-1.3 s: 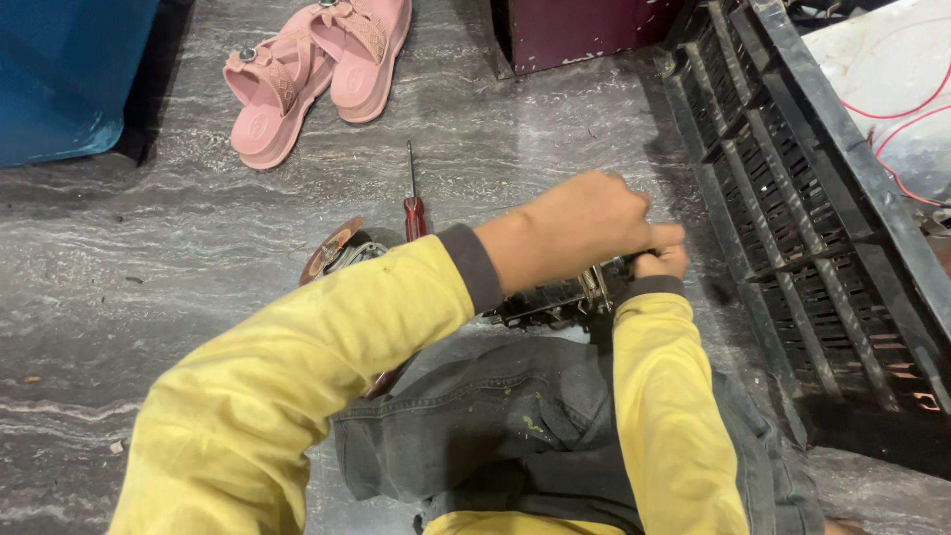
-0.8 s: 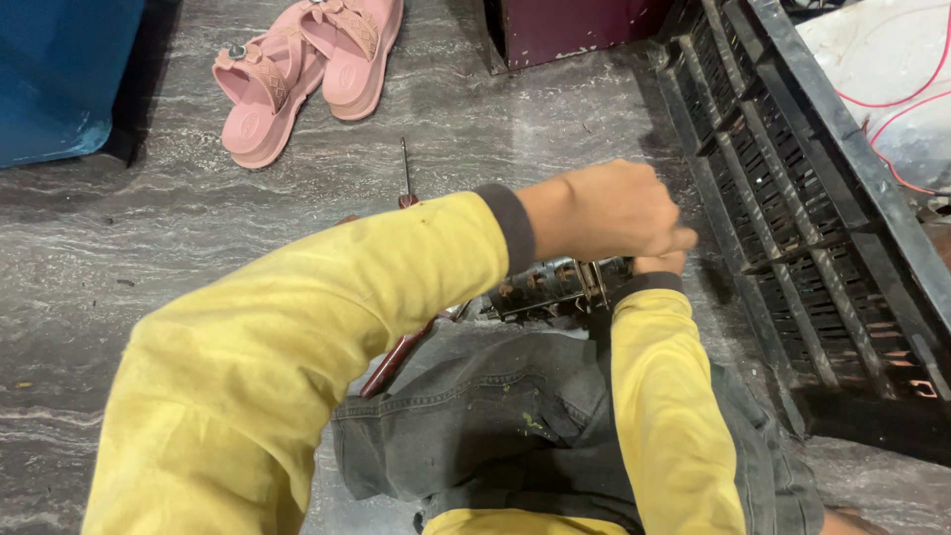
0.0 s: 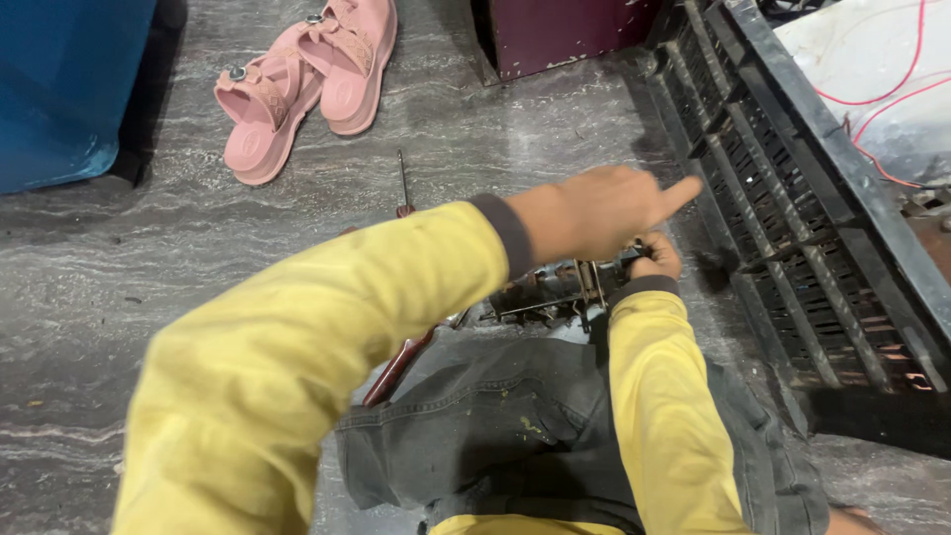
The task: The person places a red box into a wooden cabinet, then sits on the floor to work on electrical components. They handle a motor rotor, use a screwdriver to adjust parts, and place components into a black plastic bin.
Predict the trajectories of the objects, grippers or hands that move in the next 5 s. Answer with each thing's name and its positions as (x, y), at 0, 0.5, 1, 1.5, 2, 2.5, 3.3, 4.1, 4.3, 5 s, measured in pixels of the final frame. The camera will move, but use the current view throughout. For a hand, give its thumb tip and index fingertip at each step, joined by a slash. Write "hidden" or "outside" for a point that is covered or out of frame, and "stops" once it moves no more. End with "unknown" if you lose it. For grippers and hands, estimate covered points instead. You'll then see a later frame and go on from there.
black and metal electrical assembly: (562, 287) (563, 289) (563, 299) (570, 309) (574, 303) (576, 307) (583, 299) (582, 292) (579, 296) (588, 293)
left hand: (619, 228)/(687, 184) (622, 232)/(625, 176) (611, 239)/(666, 194) (632, 230)/(642, 178) (626, 240)/(658, 170) (648, 241)/(654, 183) (649, 199)/(618, 177) (635, 204)/(616, 176) (645, 196)/(625, 165) (642, 202)/(621, 163)
right hand: (631, 241)/(627, 218) (627, 235)/(627, 219) (627, 244)/(619, 215) (614, 241)/(614, 229) (616, 234)/(622, 229) (613, 225)/(618, 231) (621, 241)/(621, 227) (624, 245)/(620, 229) stops

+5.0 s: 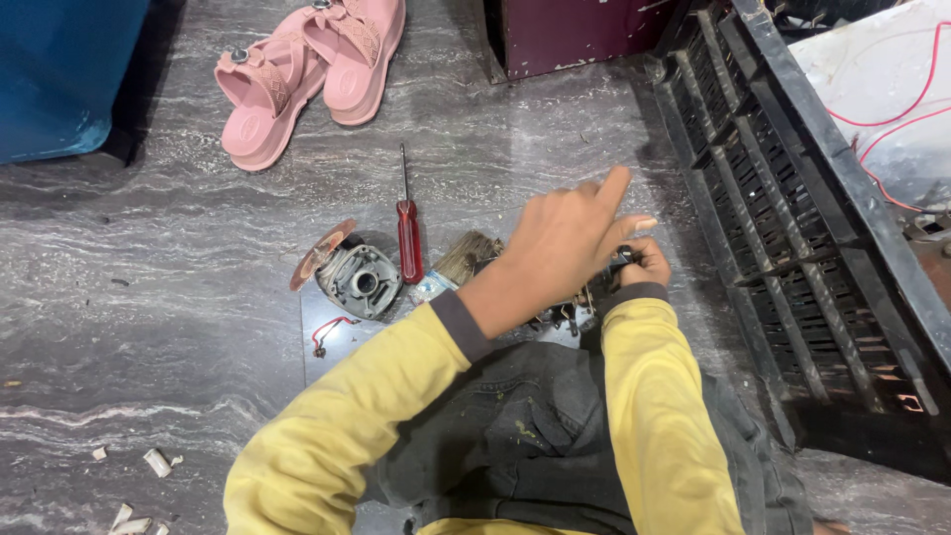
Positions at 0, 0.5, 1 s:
black and metal electrical assembly: (582, 299) (577, 311) (568, 320)
left hand: (644, 212)/(626, 173) (662, 230)/(658, 165) (654, 254)/(663, 209)
right hand: (618, 258)/(617, 235) (624, 234)/(615, 227) (617, 253)/(612, 234)

